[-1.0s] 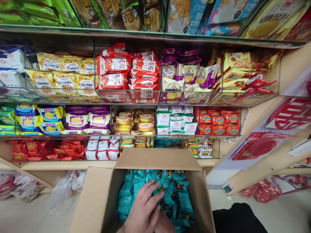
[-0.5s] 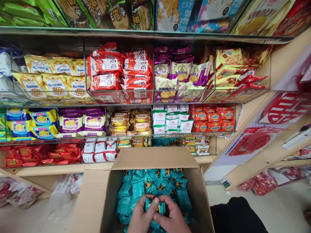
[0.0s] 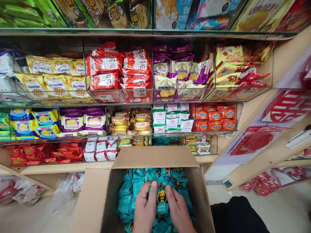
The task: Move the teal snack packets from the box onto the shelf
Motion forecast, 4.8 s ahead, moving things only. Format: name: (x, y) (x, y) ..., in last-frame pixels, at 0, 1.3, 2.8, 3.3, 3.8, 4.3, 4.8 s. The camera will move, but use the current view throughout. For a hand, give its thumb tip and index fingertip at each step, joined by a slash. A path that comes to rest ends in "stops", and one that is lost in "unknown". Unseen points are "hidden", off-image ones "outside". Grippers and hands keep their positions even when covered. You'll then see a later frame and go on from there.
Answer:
teal snack packet: (162, 199) (163, 194) hidden hidden (167, 139) hidden hidden
left hand: (156, 183)/(158, 190) (153, 174)/(154, 174) (166, 172)/(166, 157) (166, 171)/(166, 157) (165, 170)/(166, 156) (165, 169)/(165, 156) (161, 186)/(162, 172)
right hand: (167, 187)/(164, 199) (174, 180)/(174, 193) unknown

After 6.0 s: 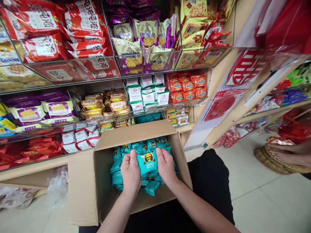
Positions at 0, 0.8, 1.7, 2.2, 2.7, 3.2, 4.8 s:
teal snack packet: (148, 162) (169, 140) hidden hidden (152, 122) (152, 118) hidden
left hand: (134, 152)/(136, 157) (147, 145)/(146, 136) stops
right hand: (158, 149)/(161, 160) (164, 142)/(166, 137) unknown

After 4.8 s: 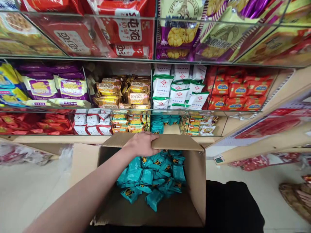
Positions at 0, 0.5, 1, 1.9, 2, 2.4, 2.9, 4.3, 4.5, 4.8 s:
teal snack packet: hidden hidden hidden (168, 188) (169, 188) (171, 182) (174, 184) (165, 121) stops
open cardboard box: (151, 180) (152, 184) (150, 186) (150, 190) (150, 190) (150, 190) (150, 190) (148, 170) (149, 171) (149, 173)
left hand: (159, 152)/(160, 137) (160, 154)/(159, 139) (158, 154)/(159, 138) (169, 171)/(170, 169) (166, 167)/(165, 170) (163, 165)/(161, 173) (161, 166)/(161, 175) (155, 152)/(158, 137) stops

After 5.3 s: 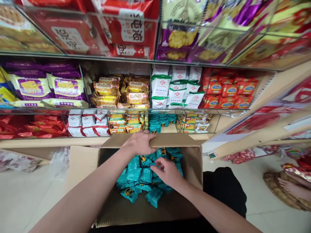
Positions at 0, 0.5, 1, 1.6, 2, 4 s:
teal snack packet: hidden (165, 165) (172, 185) (176, 188) (183, 190) (165, 121)
open cardboard box: (150, 179) (157, 190) (157, 190) (157, 190) (157, 190) (150, 171)
left hand: (156, 149)/(158, 136) (157, 166)/(153, 150) (161, 175)/(159, 183) (165, 172)/(161, 183) (177, 174)/(172, 183) (154, 151)/(155, 135)
right hand: (154, 167)/(155, 165) (168, 164)/(167, 169) (185, 168)/(183, 178) (193, 171)/(190, 182) (177, 202)/(179, 172) (170, 119)/(170, 118)

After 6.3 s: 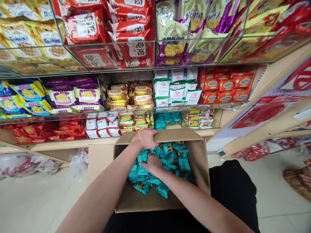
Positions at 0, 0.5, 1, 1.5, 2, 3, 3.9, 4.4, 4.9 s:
teal snack packet: (144, 159) (167, 158) (174, 155) (175, 160) (181, 161) (179, 148) (178, 125) (170, 124) (167, 122)
open cardboard box: (161, 171) (164, 169) (164, 169) (164, 169) (164, 169) (164, 169) (158, 167) (157, 164) (157, 164)
left hand: (158, 144)/(160, 133) (166, 150)/(162, 137) (170, 149)/(164, 152) (168, 149)/(166, 155) (177, 150)/(173, 153) (174, 138)/(170, 140) (163, 143)/(162, 131) stops
right hand: (142, 162)/(147, 158) (171, 159)/(169, 159) (184, 143)/(179, 151) (187, 147)/(183, 156) (191, 148)/(185, 153) (180, 152)/(184, 143) (185, 123)/(178, 122) (173, 122)/(169, 119) unknown

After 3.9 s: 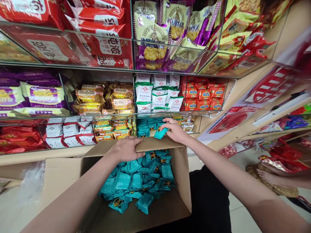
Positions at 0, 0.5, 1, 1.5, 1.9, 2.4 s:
teal snack packet: (161, 133) (153, 132) (151, 129) (150, 127) (148, 124) hidden
open cardboard box: (136, 185) (135, 182) (135, 182) (136, 179) (136, 181) (136, 190)
right hand: (168, 131)/(161, 130) (156, 130)/(153, 126) unknown

